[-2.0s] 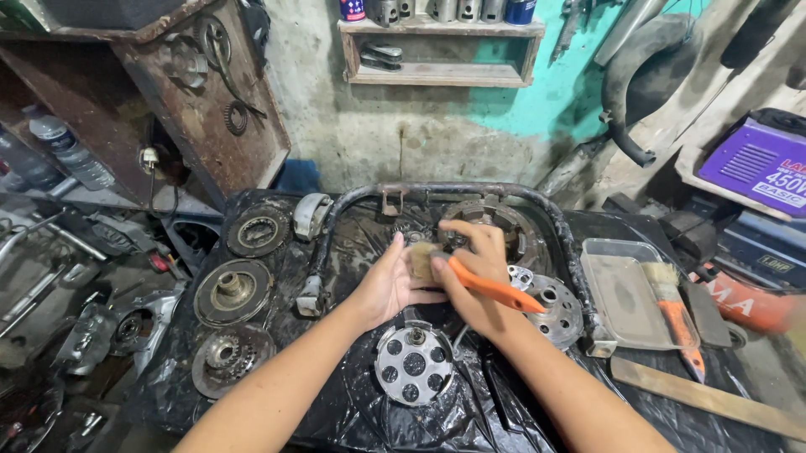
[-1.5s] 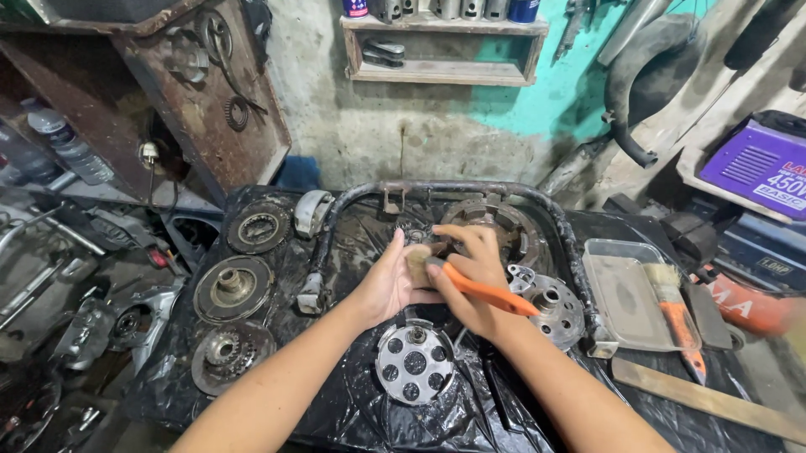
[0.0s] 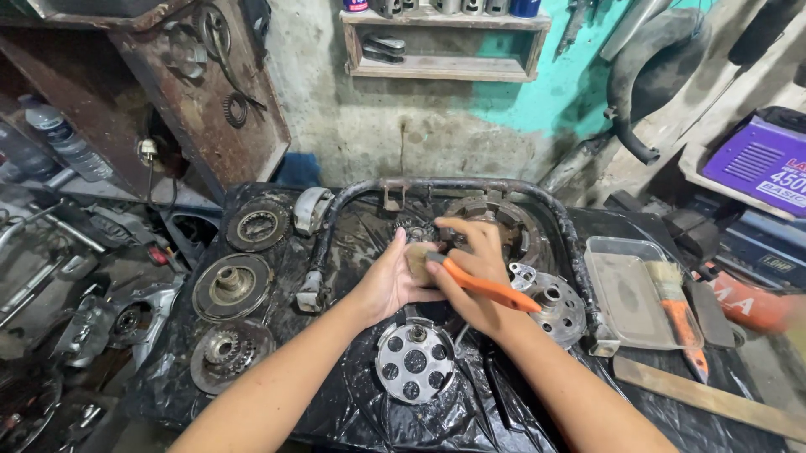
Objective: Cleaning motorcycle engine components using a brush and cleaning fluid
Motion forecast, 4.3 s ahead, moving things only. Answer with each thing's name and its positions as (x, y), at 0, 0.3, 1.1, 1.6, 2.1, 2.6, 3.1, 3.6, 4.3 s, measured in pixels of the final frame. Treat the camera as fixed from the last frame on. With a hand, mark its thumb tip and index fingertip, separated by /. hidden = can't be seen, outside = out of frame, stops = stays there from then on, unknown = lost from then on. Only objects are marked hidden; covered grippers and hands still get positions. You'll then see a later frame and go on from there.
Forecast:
orange-handled paintbrush: (469, 281) (471, 279) (472, 280) (467, 283) (469, 281) (473, 279) (520, 262) (684, 214) (691, 227)
left hand: (400, 230)/(438, 248) (401, 228)/(442, 247) (399, 230)/(439, 250) (402, 229)/(435, 249) (401, 230)/(441, 249) (402, 229)/(441, 252) (425, 263)/(448, 259) (433, 265)/(444, 255) (417, 272)/(448, 242)
right hand: (430, 262)/(450, 279) (434, 260)/(455, 278) (434, 262)/(451, 279) (427, 266)/(449, 281) (430, 264)/(452, 282) (437, 256)/(459, 274) (488, 233)/(498, 256) (635, 213)/(654, 225) (686, 208)/(691, 234)

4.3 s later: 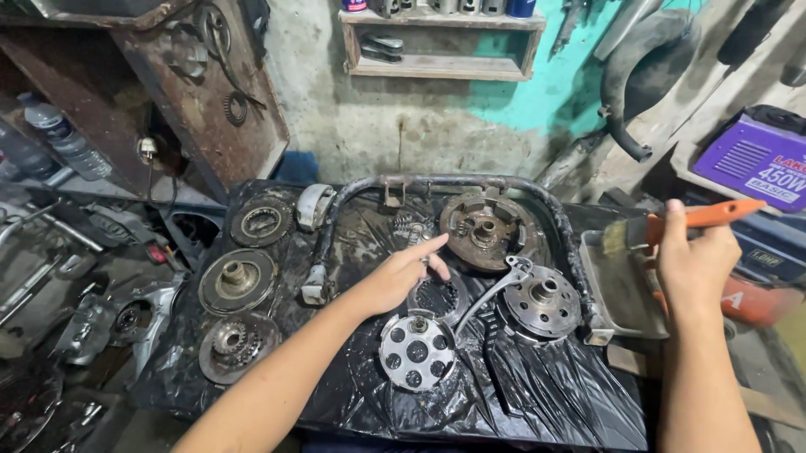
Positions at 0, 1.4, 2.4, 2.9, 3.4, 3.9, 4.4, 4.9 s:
orange-handled paintbrush: (683, 220) (491, 250) (491, 260) (472, 274) (470, 274) (471, 274) (471, 285) (477, 271)
left hand: (420, 265)/(449, 236) (425, 258)/(415, 272) (429, 272)/(423, 253) (438, 273)/(427, 248) (427, 262)/(420, 242) (427, 254)/(419, 241) (429, 252)/(423, 243) (433, 263)/(420, 245)
right hand: (678, 202)/(682, 227) (480, 250)/(477, 240) (468, 260)/(469, 242) (451, 275)/(449, 259) (453, 275)/(450, 259) (451, 273)/(447, 257) (448, 281)/(442, 268) (455, 269)/(454, 255)

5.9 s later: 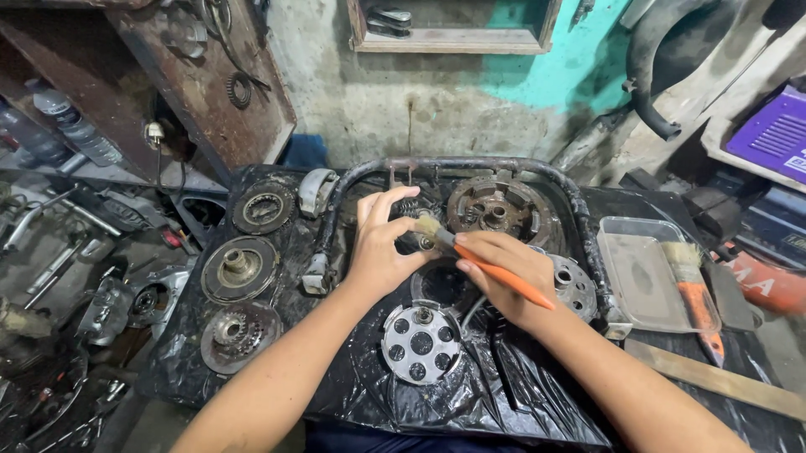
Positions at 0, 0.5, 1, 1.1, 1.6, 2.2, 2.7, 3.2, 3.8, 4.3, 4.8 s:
orange-handled paintbrush: (481, 263) (477, 279) (484, 272) (485, 267) (496, 257) (516, 242) (510, 246) (509, 247) (514, 245) (523, 244) (669, 198)
small metal nut: (426, 243) (426, 244) (426, 245) (426, 245) (427, 248) (447, 281) (448, 334) stops
left hand: (437, 250)/(426, 232) (436, 248)/(430, 233) (442, 251)/(429, 230) (443, 253)/(427, 234) (442, 259)/(431, 240) (452, 285)/(451, 277) (444, 340)/(442, 336) (454, 347)/(442, 341) (445, 290)/(433, 288) (418, 248)/(431, 229) (403, 241)/(417, 239)
right hand: (459, 261)/(455, 245) (454, 271)/(447, 259) (460, 267)/(455, 249) (462, 262)/(458, 245) (474, 254)/(473, 238) (492, 235)/(494, 221) (485, 239)/(486, 223) (485, 240)/(486, 225) (492, 239)/(493, 222) (497, 237)/(499, 219) (655, 175)/(662, 166)

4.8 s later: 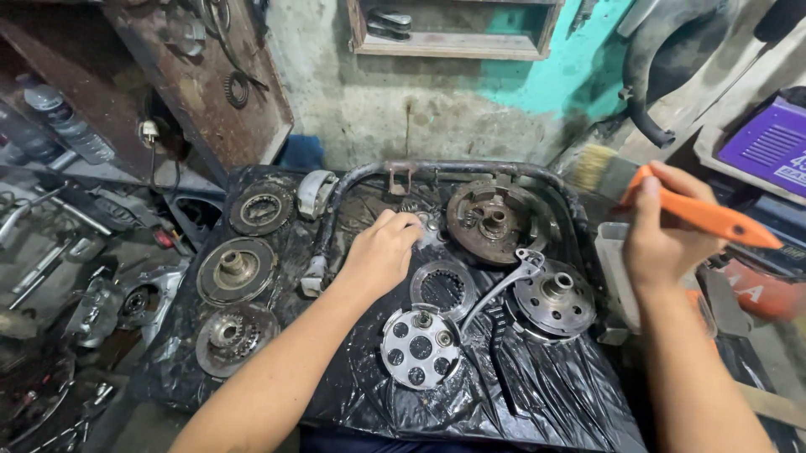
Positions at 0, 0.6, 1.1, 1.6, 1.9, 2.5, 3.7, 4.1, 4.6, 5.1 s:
orange-handled paintbrush: (667, 201) (690, 204) (692, 193) (489, 284) (518, 264) (500, 276) (499, 288) (494, 267) (491, 289) (486, 291)
small metal coil spring: hidden hidden (421, 237) (429, 244) (435, 249) (429, 249) (418, 241) (430, 244) (429, 248) (428, 251)
left hand: (403, 242)/(417, 241) (398, 244)/(419, 245) (415, 241)/(430, 220) (429, 259)/(438, 252) (429, 252)/(427, 258) (424, 252)/(423, 252) (418, 247)/(435, 258) (434, 248)/(446, 265) (424, 256)/(437, 266) (424, 254)/(432, 259)
right hand: (654, 179)/(661, 170) (670, 207)/(670, 213) (672, 183)/(669, 182) (461, 284)/(457, 264) (489, 261)/(487, 240) (476, 275)/(474, 254) (480, 288)/(476, 261) (478, 267)/(475, 243) (464, 285)/(461, 265) (461, 285)/(457, 264)

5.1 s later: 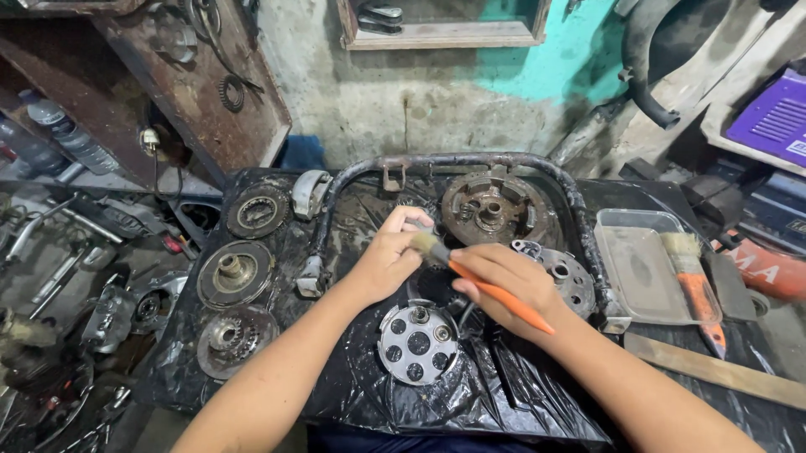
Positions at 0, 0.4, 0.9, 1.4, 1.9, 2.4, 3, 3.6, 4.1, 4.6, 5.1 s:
orange-handled paintbrush: (480, 284) (513, 249) (511, 243) (514, 250) (494, 265) (492, 261) (496, 271) (516, 265) (551, 229) (691, 199) (693, 177)
small metal coil spring: (424, 247) (424, 250) (426, 251) (425, 246) (415, 236) (420, 237) (420, 236) (410, 227) (425, 231) (397, 237) (413, 227)
left hand: (420, 249)/(428, 254) (425, 256)/(422, 260) (429, 250)/(427, 254) (427, 245)/(436, 236) (421, 240)/(430, 237) (416, 239)/(427, 229) (418, 236)/(434, 228) (410, 229)/(435, 223) (417, 238)/(429, 202) (388, 248)/(422, 234) (407, 232)/(429, 219)
right hand: (454, 280)/(450, 258) (494, 242)/(491, 225) (494, 237)/(485, 218) (499, 245)/(494, 222) (470, 266)/(468, 243) (474, 256)/(469, 237) (472, 266)/(469, 248) (494, 263)/(489, 241) (526, 223)/(525, 203) (674, 192)/(696, 219) (674, 161)/(669, 163)

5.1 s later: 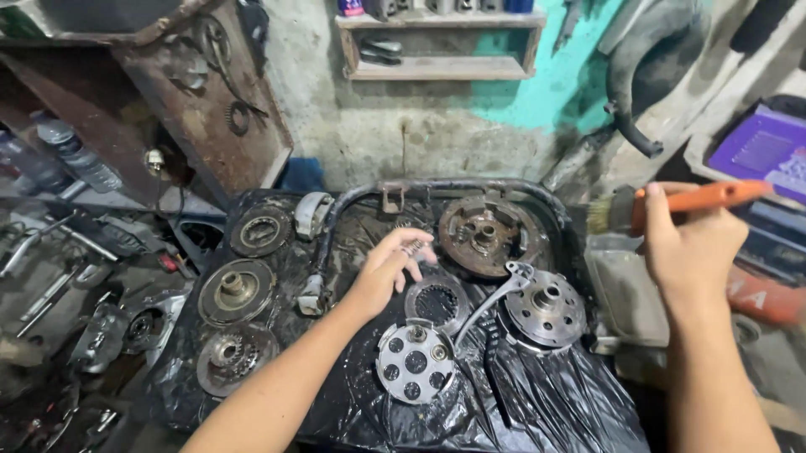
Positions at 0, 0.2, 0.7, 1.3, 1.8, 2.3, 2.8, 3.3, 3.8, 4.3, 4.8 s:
orange-handled paintbrush: (675, 203) (595, 232) (508, 273) (493, 284) (499, 285) (501, 285) (493, 285) (480, 300) (471, 315) (492, 294) (504, 278)
small metal coil spring: (413, 248) (423, 253) (436, 263) (428, 250) (431, 253) (433, 255) (432, 256) (422, 257) (412, 259) stops
left hand: (408, 253)/(429, 241) (420, 257)/(444, 246) (432, 267)/(445, 248) (423, 253)/(442, 234) (424, 255)/(446, 239) (429, 259)/(428, 253) (427, 260)/(428, 255) (422, 263)/(421, 266) (419, 260)/(430, 227) (420, 261)/(426, 220) (422, 263)/(428, 221)
right hand: (657, 188)/(653, 189) (571, 220)/(565, 215) (486, 267)/(484, 251) (476, 284)/(470, 262) (483, 283)/(479, 258) (482, 280)/(479, 258) (475, 283)/(471, 260) (460, 295)/(452, 277) (451, 312)/(446, 293) (470, 293)/(467, 270) (483, 273)/(482, 250)

